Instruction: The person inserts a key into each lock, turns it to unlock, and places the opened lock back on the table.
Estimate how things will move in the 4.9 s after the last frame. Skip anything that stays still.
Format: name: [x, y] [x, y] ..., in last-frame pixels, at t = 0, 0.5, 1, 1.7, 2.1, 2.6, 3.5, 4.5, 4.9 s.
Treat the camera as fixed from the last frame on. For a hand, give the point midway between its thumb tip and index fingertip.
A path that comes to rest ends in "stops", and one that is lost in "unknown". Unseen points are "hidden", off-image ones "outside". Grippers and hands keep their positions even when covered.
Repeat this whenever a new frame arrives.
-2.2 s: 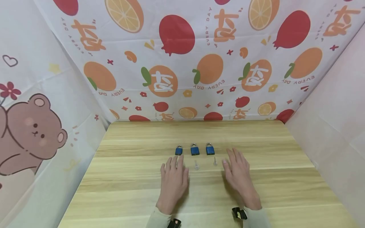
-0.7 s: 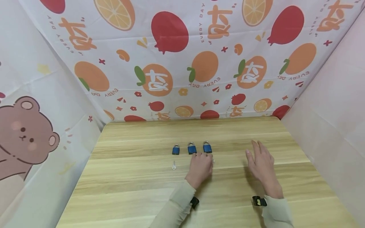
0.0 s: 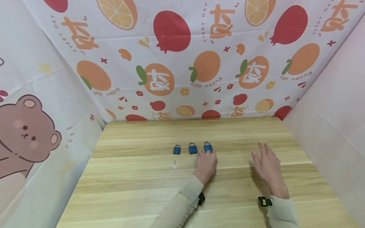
small silver key: hidden hidden hidden hidden hidden hidden [213, 158] [203, 149] [202, 147]
left hand: [205, 159] [204, 159] [204, 160] [201, 160] [200, 161] [202, 159] [201, 162] [194, 153] [192, 152]

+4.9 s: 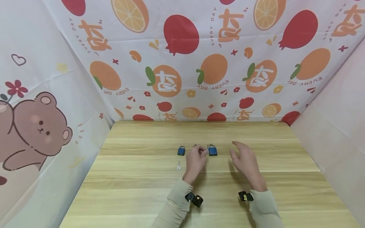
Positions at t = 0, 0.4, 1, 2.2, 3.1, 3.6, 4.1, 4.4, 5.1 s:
small silver key: [207, 149] [208, 147] [209, 146] [210, 144] [215, 143] [216, 142] [221, 141] [223, 141] [227, 143]
left hand: [197, 153] [197, 150] [199, 149] [201, 148] [199, 145] [201, 148] [202, 149] [204, 150] [204, 152]
right hand: [222, 147] [214, 145] [204, 146] [201, 147] [205, 145] [208, 144] [212, 143] [214, 143] [219, 145]

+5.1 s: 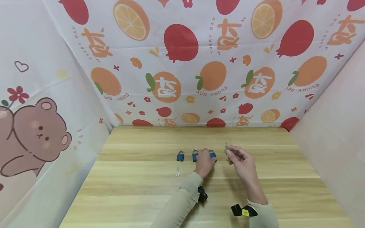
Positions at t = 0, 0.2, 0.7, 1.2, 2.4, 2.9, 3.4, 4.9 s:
blue padlock: [212, 155] [212, 155] [212, 155] [212, 155] [214, 155] [213, 155] [215, 160] [226, 166]
small silver key: [226, 148] [227, 149] [228, 148] [228, 149] [230, 149] [231, 149] [232, 149] [234, 151]
left hand: [203, 157] [204, 157] [203, 157] [203, 156] [204, 158] [205, 158] [203, 156] [216, 172]
right hand: [218, 150] [219, 151] [219, 151] [220, 152] [221, 152] [222, 152] [224, 151] [225, 153]

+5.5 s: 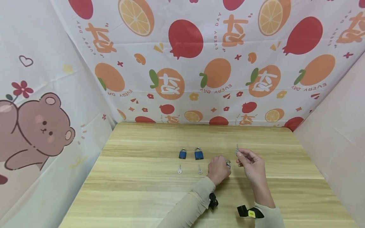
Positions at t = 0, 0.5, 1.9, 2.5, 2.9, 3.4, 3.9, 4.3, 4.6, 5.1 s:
blue padlock: [228, 164] [223, 160] [217, 139] stops
small silver key: [237, 149] [238, 149] [235, 149] [227, 151] [221, 153] [219, 152] [219, 151] stops
left hand: [217, 170] [215, 165] [207, 137] stops
right hand: [229, 152] [229, 152] [226, 152] [218, 153] [212, 155] [210, 154] [210, 152] [210, 151] stops

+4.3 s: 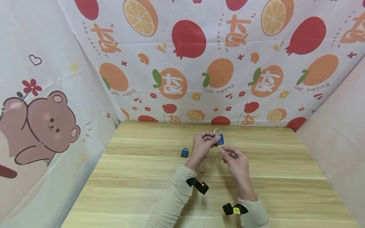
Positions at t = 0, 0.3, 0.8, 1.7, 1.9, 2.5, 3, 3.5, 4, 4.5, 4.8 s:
right hand: [212, 150] [213, 148] [212, 147] [208, 151] [209, 152] [208, 151] [208, 149] [212, 142] stops

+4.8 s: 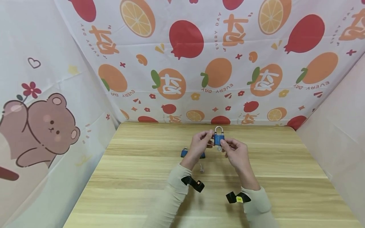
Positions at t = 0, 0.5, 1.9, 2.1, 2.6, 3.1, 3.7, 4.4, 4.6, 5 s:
blue padlock: [219, 139] [217, 140] [215, 145] [215, 145] [215, 145] [215, 145] [216, 145] [219, 142] stops
small silver key: [220, 149] [220, 151] [216, 155] [217, 156] [217, 155] [217, 154] [218, 154] [221, 152] [222, 151] [223, 150]
left hand: [205, 133] [210, 133] [210, 136] [209, 137] [209, 137] [209, 137] [210, 134] [209, 140] [210, 143] [212, 143]
right hand: [212, 141] [211, 143] [208, 147] [208, 148] [208, 147] [208, 146] [209, 146] [212, 144] [213, 143] [215, 143]

